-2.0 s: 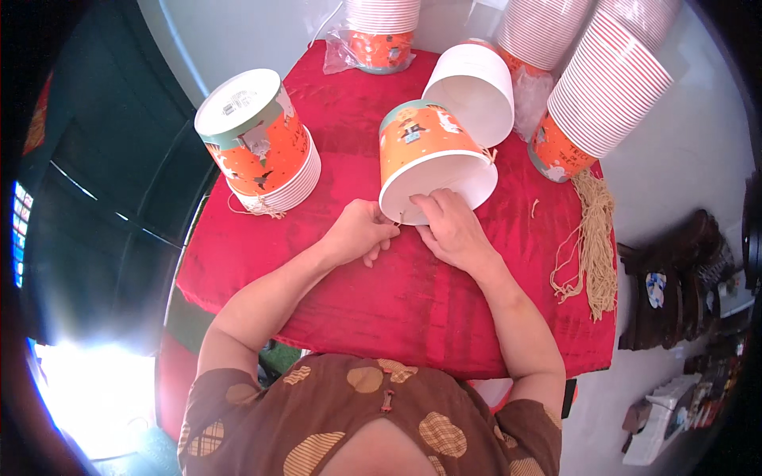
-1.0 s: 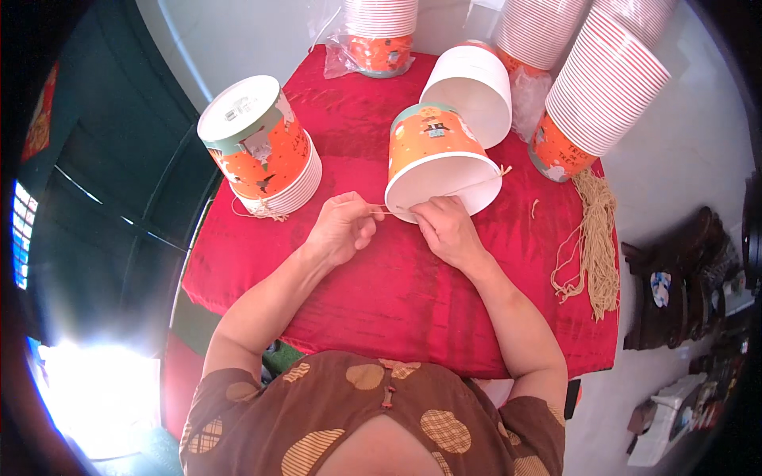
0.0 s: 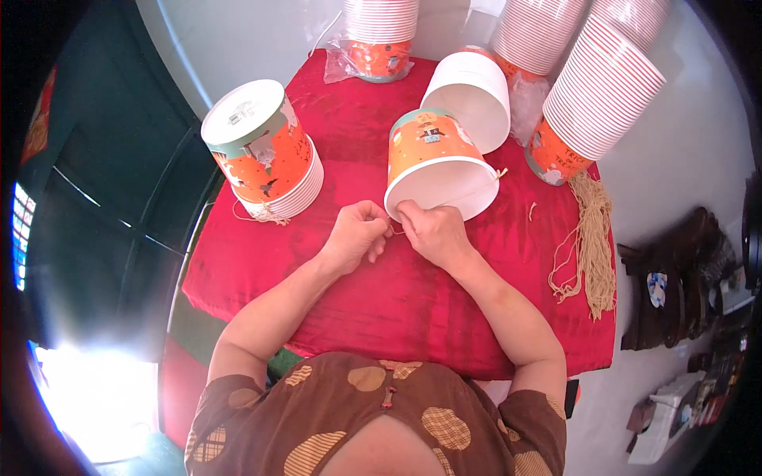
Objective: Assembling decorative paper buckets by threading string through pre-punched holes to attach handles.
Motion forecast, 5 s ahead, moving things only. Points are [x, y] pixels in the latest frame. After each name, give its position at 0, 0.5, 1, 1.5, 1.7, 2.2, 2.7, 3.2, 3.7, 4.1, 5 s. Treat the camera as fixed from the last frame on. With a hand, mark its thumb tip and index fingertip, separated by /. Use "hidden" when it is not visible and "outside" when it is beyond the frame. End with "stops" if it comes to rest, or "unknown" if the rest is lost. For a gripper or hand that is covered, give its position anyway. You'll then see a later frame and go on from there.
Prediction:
tan twine string: [401, 230] [413, 241] [435, 239] [433, 244] [435, 243] [411, 260] [409, 253] [430, 243] [422, 251] [423, 252] [434, 245]
left hand: [385, 223]/[385, 221] [390, 227]/[390, 223] [394, 243]/[401, 243] [402, 245]/[396, 250] [402, 245]/[395, 249] [395, 249]/[394, 251] [394, 258]/[401, 253] [389, 256]/[399, 252] [395, 243]/[399, 251] [396, 245]/[403, 248] [395, 248]/[395, 252]
right hand: [404, 215]/[405, 211] [417, 238]/[420, 234] [416, 249]/[417, 247] [408, 258]/[413, 258] [407, 256]/[412, 257] [413, 257]/[417, 253] [411, 253]/[411, 246] [410, 257]/[410, 248] [421, 258]/[426, 245] [422, 259]/[419, 243] [413, 260]/[411, 250]

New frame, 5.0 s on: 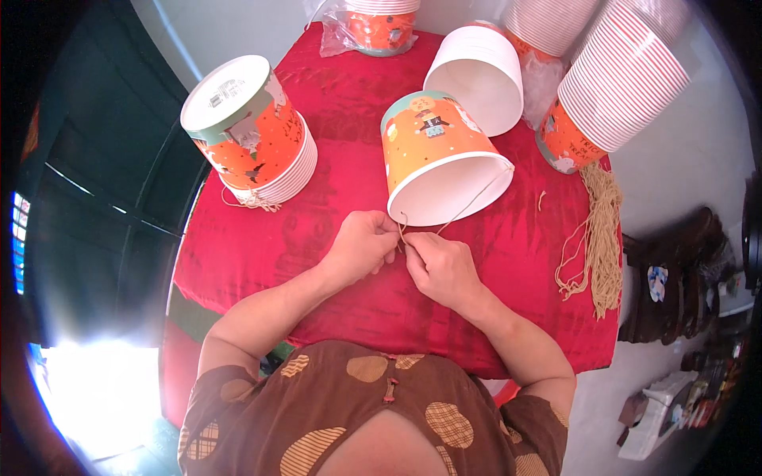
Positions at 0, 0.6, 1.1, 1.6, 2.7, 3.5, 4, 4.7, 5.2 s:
left hand: [394, 235]/[394, 240] [398, 224]/[396, 241] [398, 220]/[396, 239] unknown

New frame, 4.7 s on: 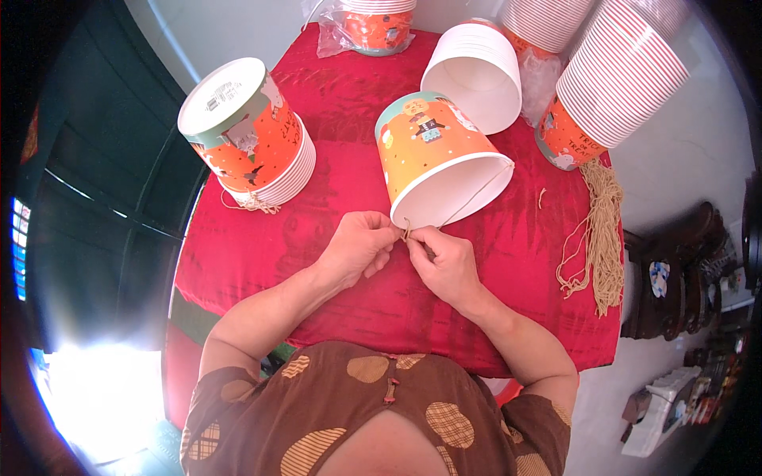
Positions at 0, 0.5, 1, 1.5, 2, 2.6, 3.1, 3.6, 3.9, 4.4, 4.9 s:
tan twine string: [438, 228] [435, 233] [434, 235] [413, 241] [409, 235] [401, 234] [408, 228] [403, 228] stops
left hand: [401, 225]/[397, 235] [401, 230]/[398, 238] [401, 231]/[400, 240] [403, 229]/[401, 237] [395, 221]/[395, 225] [390, 228]/[391, 225] [383, 224]/[384, 228] [389, 222]/[390, 228] stops
right hand: [411, 242]/[415, 239] [409, 245]/[413, 244] [410, 246]/[416, 248] [412, 232]/[413, 237] [412, 225]/[412, 222] [409, 241]/[413, 238] [414, 229]/[416, 230] [406, 235]/[409, 233] [404, 234]/[407, 232] [401, 235]/[403, 232] [405, 222]/[396, 232]

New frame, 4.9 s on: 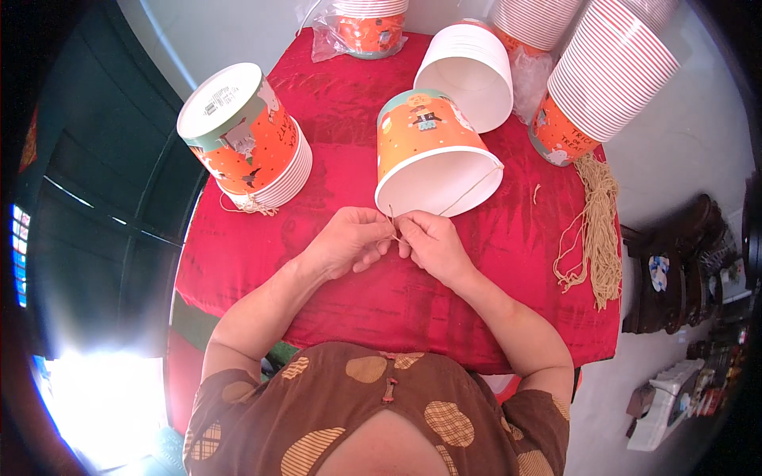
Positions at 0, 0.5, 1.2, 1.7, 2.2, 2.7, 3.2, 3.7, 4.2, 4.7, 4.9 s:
right hand: [401, 221]/[393, 231] [403, 229]/[399, 235] [400, 225]/[396, 234] [398, 233]/[398, 234] [399, 235]/[402, 234] [401, 232]/[403, 235] [402, 232]/[401, 235] [400, 231]/[401, 236] [400, 232]/[401, 237] [400, 228]/[400, 231] [407, 224]/[406, 220]

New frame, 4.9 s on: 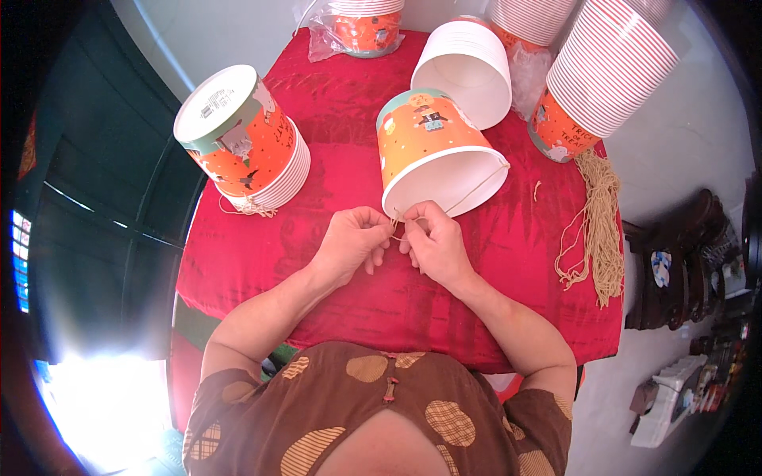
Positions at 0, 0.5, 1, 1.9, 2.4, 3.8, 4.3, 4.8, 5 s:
right hand: [407, 223]/[405, 219] [402, 224]/[402, 225] [405, 223]/[404, 226] [403, 227]/[397, 232] [400, 233]/[401, 235] stops

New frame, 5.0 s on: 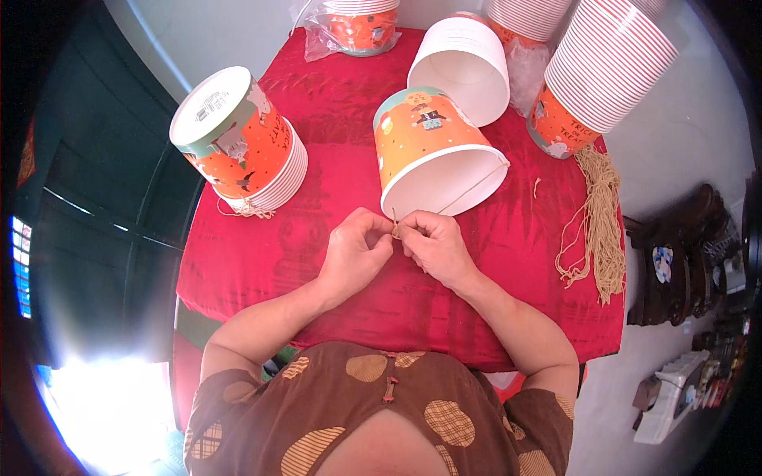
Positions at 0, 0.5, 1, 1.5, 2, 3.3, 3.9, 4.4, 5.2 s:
tan twine string: [398, 227] [397, 228] [397, 228] [395, 230] [397, 233] [439, 211] [450, 211] [403, 231] [444, 213]
left hand: [386, 239]/[386, 232] [389, 235]/[387, 231] [384, 235]/[380, 237] [384, 241]/[380, 242] [388, 251]/[383, 253] [395, 216]/[394, 225] [394, 211]/[392, 225] [394, 212]/[389, 225] [398, 217]/[394, 229]

